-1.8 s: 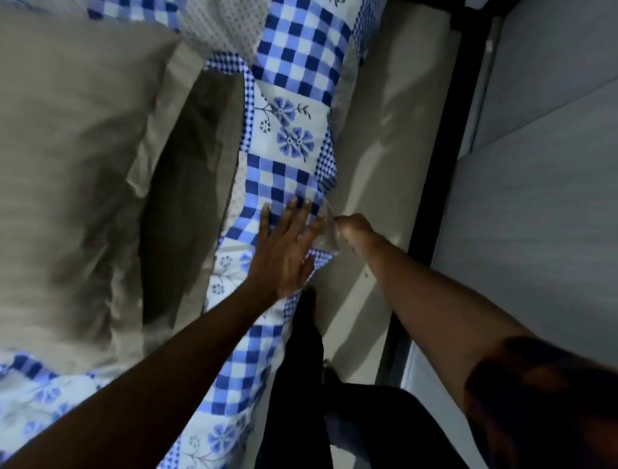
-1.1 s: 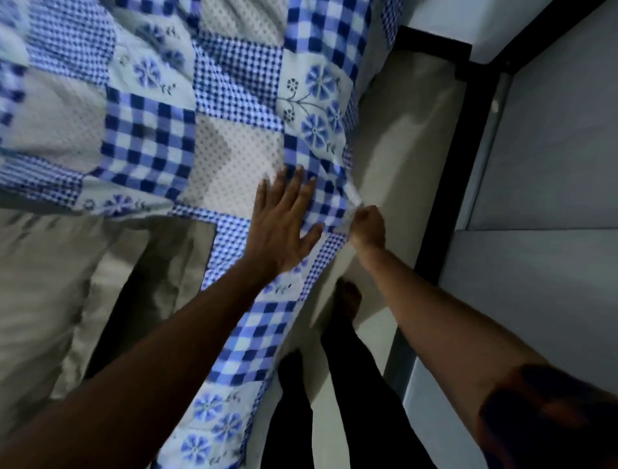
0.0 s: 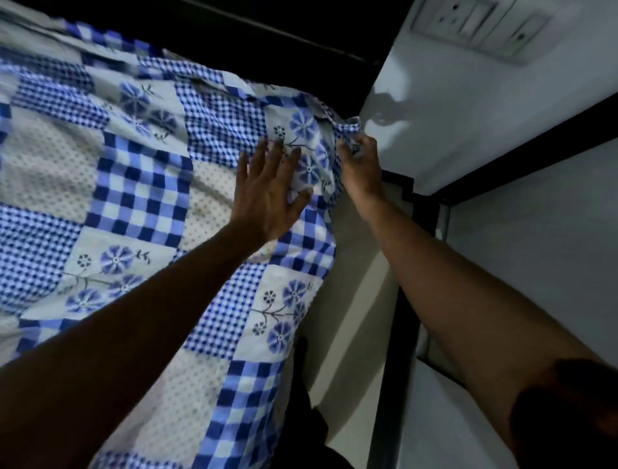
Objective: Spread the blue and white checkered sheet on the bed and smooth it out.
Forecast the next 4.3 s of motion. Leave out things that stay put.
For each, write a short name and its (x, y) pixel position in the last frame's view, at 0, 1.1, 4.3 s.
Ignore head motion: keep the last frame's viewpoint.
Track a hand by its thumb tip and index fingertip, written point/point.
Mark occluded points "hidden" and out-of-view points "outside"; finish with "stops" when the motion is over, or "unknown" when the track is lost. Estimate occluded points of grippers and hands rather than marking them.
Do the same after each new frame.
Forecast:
blue and white checkered sheet: (164, 222) (194, 203) (219, 177)
left hand: (309, 190)/(292, 152) (314, 129)/(310, 119) (342, 158)/(327, 120)
right hand: (336, 141)/(347, 146) (336, 135)/(332, 140) (338, 183)/(339, 180)

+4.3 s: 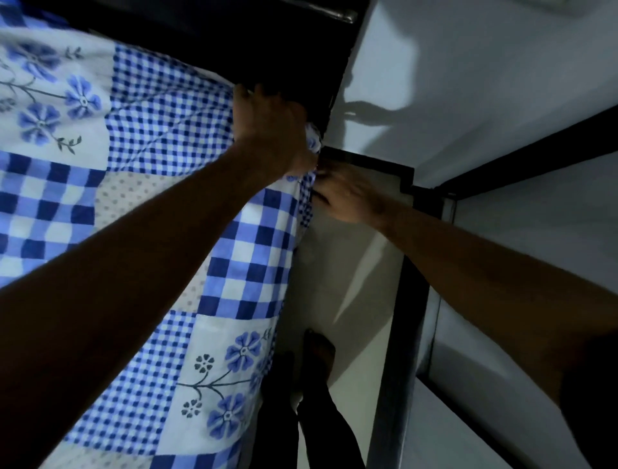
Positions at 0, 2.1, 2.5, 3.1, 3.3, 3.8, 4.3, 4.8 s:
blue and white checkered sheet: (145, 193) hidden (139, 260) (121, 267) (111, 278) (105, 319) (94, 350) (83, 351)

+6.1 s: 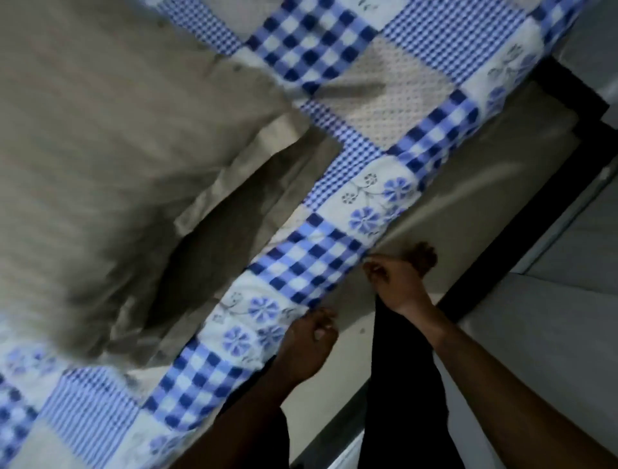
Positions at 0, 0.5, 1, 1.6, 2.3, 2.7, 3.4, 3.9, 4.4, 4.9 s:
blue and white checkered sheet: (357, 155) (357, 155) (357, 155) outside outside outside outside outside outside outside
left hand: (331, 329)/(337, 320) outside outside outside outside outside outside outside outside outside
right hand: (371, 271)/(365, 263) (224, 405)/(213, 403) outside outside outside outside outside outside outside outside

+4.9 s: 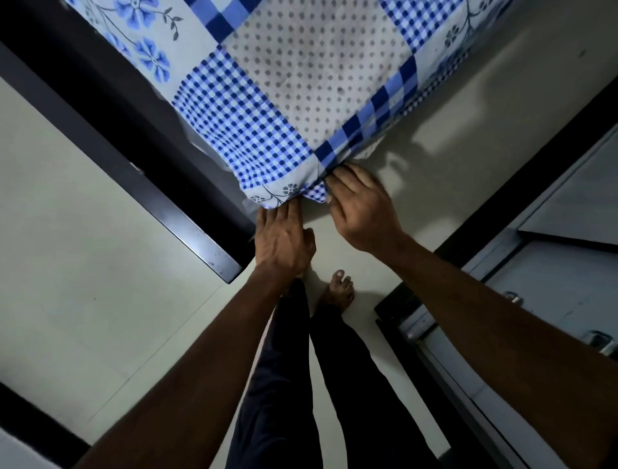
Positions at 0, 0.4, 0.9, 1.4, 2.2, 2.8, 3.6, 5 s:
blue and white checkered sheet: (285, 73) (287, 76) (287, 66) (285, 75) (274, 70) (278, 45) (290, 43) (391, 20)
left hand: (309, 234)/(292, 196) (309, 225)/(291, 202) (306, 225)/(293, 204) (312, 235)/(293, 204) (316, 222)/(293, 201) (402, 182)/(362, 139) (421, 167)/(397, 121) outside
right hand: (338, 192)/(336, 175) (292, 174)/(295, 144) (326, 193)/(327, 185) (306, 189)/(311, 187) (346, 174)/(353, 155) (413, 141)/(401, 125) (404, 112)/(412, 109) outside/(1, 98)

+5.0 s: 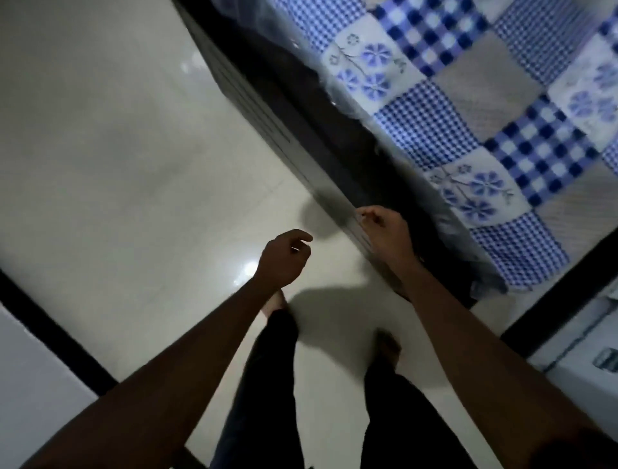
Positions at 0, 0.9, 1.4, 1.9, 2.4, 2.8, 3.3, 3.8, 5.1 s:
blue and white checkered sheet: (483, 116) (483, 116) outside outside outside (411, 20) (392, 47) (373, 64) (368, 72)
left hand: (304, 250)/(313, 243) outside outside outside outside outside outside outside outside
right hand: (365, 220)/(358, 216) outside outside outside outside outside outside outside outside

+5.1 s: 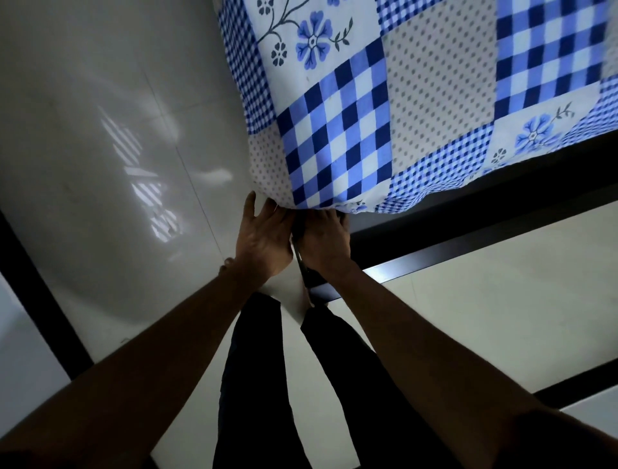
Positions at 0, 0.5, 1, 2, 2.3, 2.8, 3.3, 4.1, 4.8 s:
blue and white checkered sheet: (410, 97) (415, 83) (398, 56) outside outside outside outside outside outside
left hand: (279, 240)/(294, 207) (287, 252)/(291, 234) (256, 224)/(268, 212) (185, 23)/(202, 28) outside outside outside outside unknown
right hand: (302, 233)/(303, 215) (298, 235)/(296, 220) (297, 235)/(308, 212) (210, 107)/(202, 96) outside outside outside unknown

